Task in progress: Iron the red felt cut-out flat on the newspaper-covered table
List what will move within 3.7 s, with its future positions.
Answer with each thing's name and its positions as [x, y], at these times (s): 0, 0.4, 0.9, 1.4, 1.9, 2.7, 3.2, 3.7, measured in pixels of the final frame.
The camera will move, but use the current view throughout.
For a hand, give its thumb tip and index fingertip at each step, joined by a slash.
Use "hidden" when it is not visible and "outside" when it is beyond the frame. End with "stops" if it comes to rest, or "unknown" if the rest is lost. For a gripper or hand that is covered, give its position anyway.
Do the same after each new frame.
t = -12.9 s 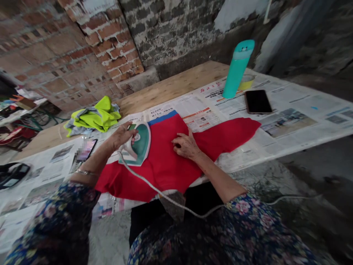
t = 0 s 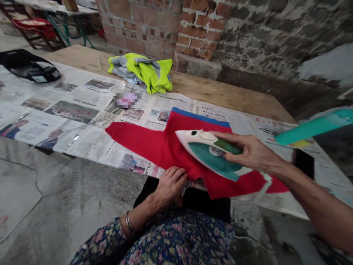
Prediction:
teal and white iron: [212, 153] [161, 144] [128, 134] [133, 136] [172, 145] [224, 143] [218, 142] hidden
red felt cut-out with blue trim: [188, 155] [188, 155] [188, 155] [188, 155] [188, 155] [191, 158] [186, 156] [190, 146]
left hand: [181, 180]/[187, 174] [188, 192]/[191, 178] [189, 191]/[190, 178] [189, 189]/[190, 178] [184, 185]/[188, 177] [180, 186]/[178, 179] [172, 116]/[167, 111] [176, 103]/[177, 99]
right hand: [221, 154]/[203, 134] [169, 143]/[148, 132] [130, 135]/[108, 124] [130, 132]/[117, 116] [175, 145]/[161, 125] [224, 137]/[221, 125] [221, 136]/[214, 119] unknown

